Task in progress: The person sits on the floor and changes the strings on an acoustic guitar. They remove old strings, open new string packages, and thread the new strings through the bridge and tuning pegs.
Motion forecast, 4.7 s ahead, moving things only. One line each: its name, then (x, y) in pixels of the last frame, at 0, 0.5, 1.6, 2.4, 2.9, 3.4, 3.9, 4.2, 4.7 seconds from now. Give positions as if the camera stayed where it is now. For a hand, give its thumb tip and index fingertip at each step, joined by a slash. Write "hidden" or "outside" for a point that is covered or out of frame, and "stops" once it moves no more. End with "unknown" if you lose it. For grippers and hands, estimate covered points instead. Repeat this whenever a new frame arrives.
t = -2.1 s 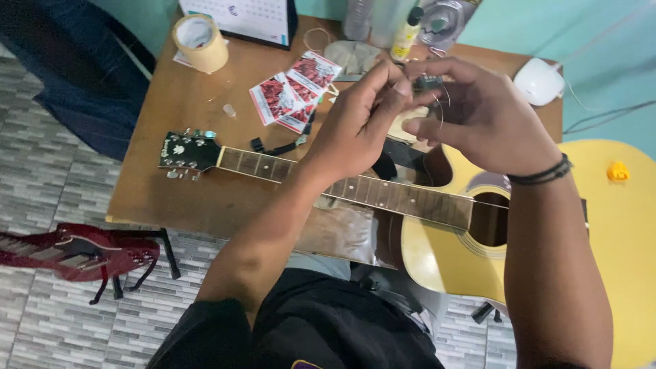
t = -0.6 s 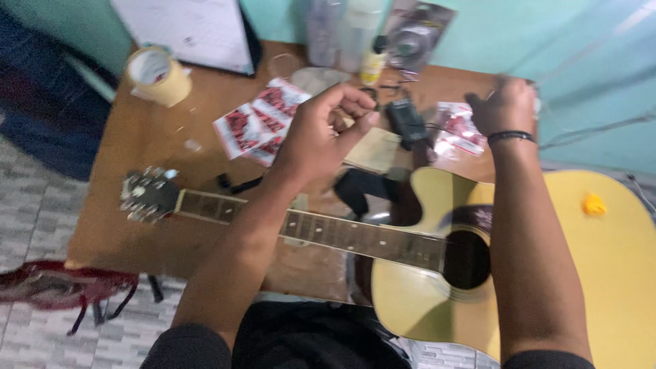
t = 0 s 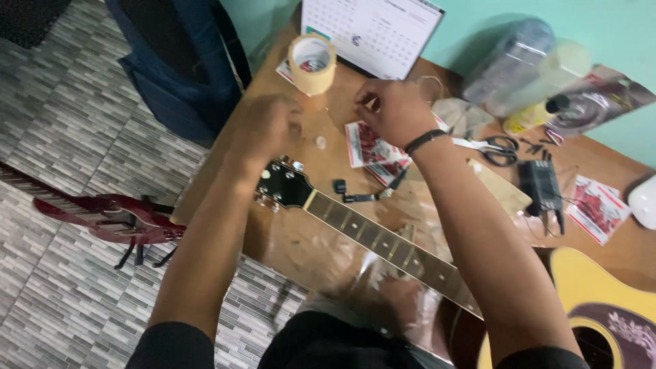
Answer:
thin metal guitar string: (333, 108) (308, 107) (206, 31) (571, 293) (615, 337) (567, 251) (512, 243) (465, 218) (418, 263)
left hand: (301, 114)/(299, 117) (296, 115)/(302, 114) (13, 28)/(19, 21) (534, 319)/(536, 299) (557, 355)/(559, 337) (491, 284)/(501, 258) (461, 257)/(459, 251) (406, 191)/(402, 184) (394, 169)/(396, 173)
right hand: (362, 108)/(362, 102) (320, 118)/(316, 106) (368, 6)/(375, 11) (611, 276)/(610, 276) outside (651, 236)/outside (603, 224)/(585, 208) (544, 247)/(531, 232) (438, 287)/(433, 282)

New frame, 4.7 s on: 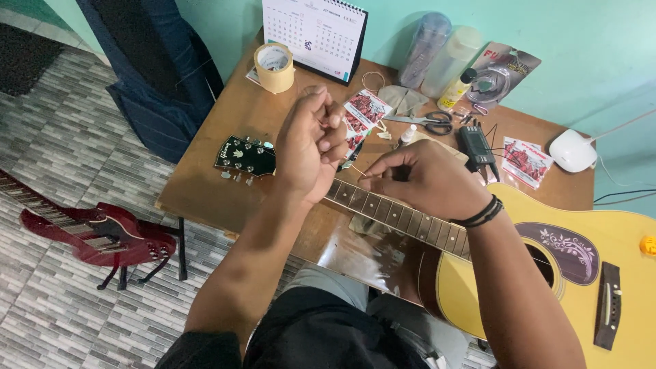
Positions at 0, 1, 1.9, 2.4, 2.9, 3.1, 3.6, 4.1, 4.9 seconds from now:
thin metal guitar string: (353, 167) (502, 123) (345, 109) (292, 104) (288, 114) (283, 106) (284, 95) (266, 90) (207, 56)
left hand: (322, 92)/(325, 97) (392, 119)/(387, 99) (260, 105)/(261, 110) (263, 127)/(261, 131) (262, 127)/(256, 129) (262, 132)/(260, 131) (256, 131)/(245, 136) (240, 122)/(236, 125) (208, 72)/(214, 75)
right hand: (371, 186)/(368, 184) (606, 132)/(600, 140) unknown

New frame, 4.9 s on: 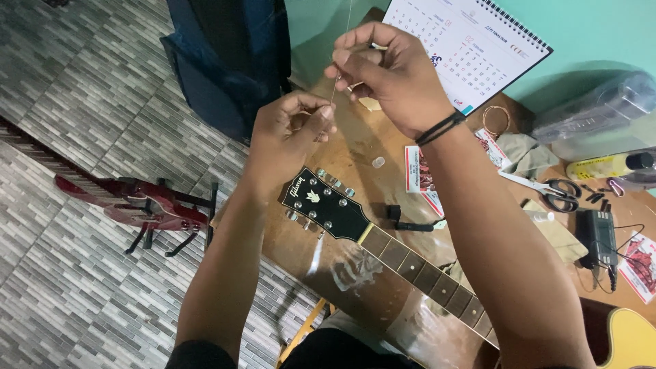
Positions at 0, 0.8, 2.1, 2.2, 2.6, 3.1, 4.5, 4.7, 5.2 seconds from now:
thin metal guitar string: (334, 90) (372, 104) (332, 84) (333, 88) (320, 97) (330, 151) (339, 167) (342, 167) (329, 164)
left hand: (330, 112)/(332, 112) (315, 168)/(310, 172) (286, 189)/(290, 164) (279, 191)/(281, 158) (261, 191)/(263, 167) (271, 202)/(266, 173) (283, 245)/(285, 232) (287, 258)/(289, 250) (266, 231)/(265, 227)
right hand: (338, 56)/(339, 51) (371, 50)/(366, 41) (348, 53)/(339, 41) (345, 61)/(337, 54) (325, 130)/(329, 126) (317, 199)/(318, 196) (334, 195)/(332, 189) stops

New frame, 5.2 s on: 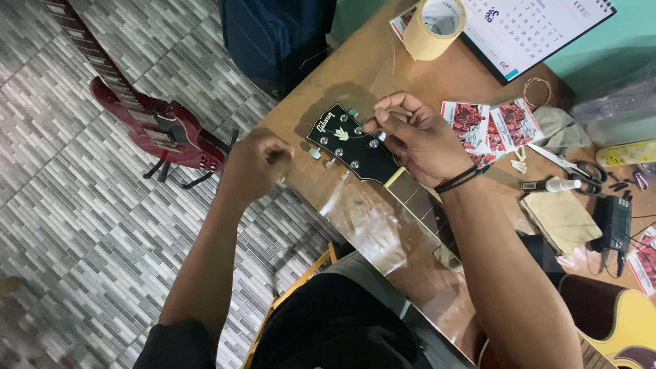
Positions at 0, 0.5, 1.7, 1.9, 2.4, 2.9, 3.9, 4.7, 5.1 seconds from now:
thin metal guitar string: (377, 82) (343, 112) (241, 10) (260, 7) (290, 4) outside outside hidden hidden
left hand: (295, 154)/(294, 151) (279, 138)/(281, 132) outside outside/(143, 2) outside/(234, 5) outside/(274, 0) outside unknown
right hand: (376, 112)/(376, 108) (375, 116)/(375, 112) (292, 39)/(286, 29) (386, 8)/outside (390, 19)/outside outside outside unknown

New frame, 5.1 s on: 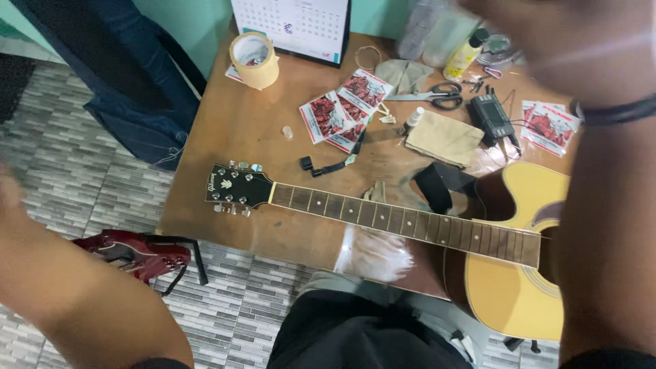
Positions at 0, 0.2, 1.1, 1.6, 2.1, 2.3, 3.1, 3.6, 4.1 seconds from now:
thin metal guitar string: hidden hidden (113, 138) outside (77, 26) (46, 6) outside (193, 11) (261, 49)
left hand: (6, 145)/(11, 127) outside/(49, 81) outside outside outside/(16, 73) (4, 62)/(41, 72) (67, 28)/(103, 46) (192, 32)/(191, 52) (253, 64)/(253, 67)

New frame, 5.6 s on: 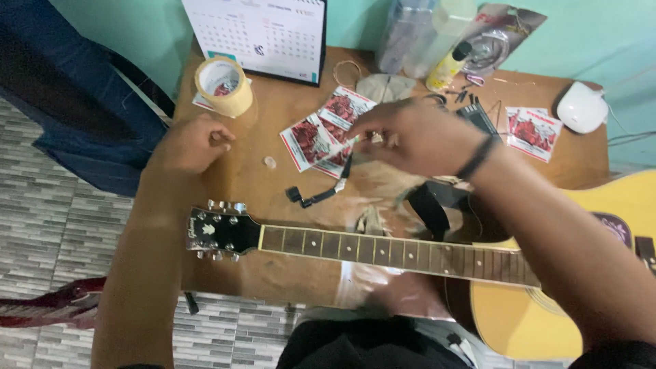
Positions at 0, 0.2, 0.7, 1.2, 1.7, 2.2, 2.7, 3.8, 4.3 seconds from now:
thin metal guitar string: (282, 128) (256, 116) hidden hidden hidden outside (486, 147) (515, 128) outside
left hand: (226, 147)/(230, 140) (229, 151)/(232, 144) (261, 163)/(254, 156) (372, 274)/(360, 233) (416, 237)/(403, 203) (655, 218)/(640, 210) (469, 214)/(432, 232) (473, 185)/(435, 217) (560, 85)/(520, 113)
right hand: (366, 149)/(348, 138) (450, 142)/(444, 129) (481, 169)/(480, 157) (546, 103)/(565, 74) (649, 49)/(634, 58) outside (556, 122)/(562, 104) (625, 85)/(613, 88) outside

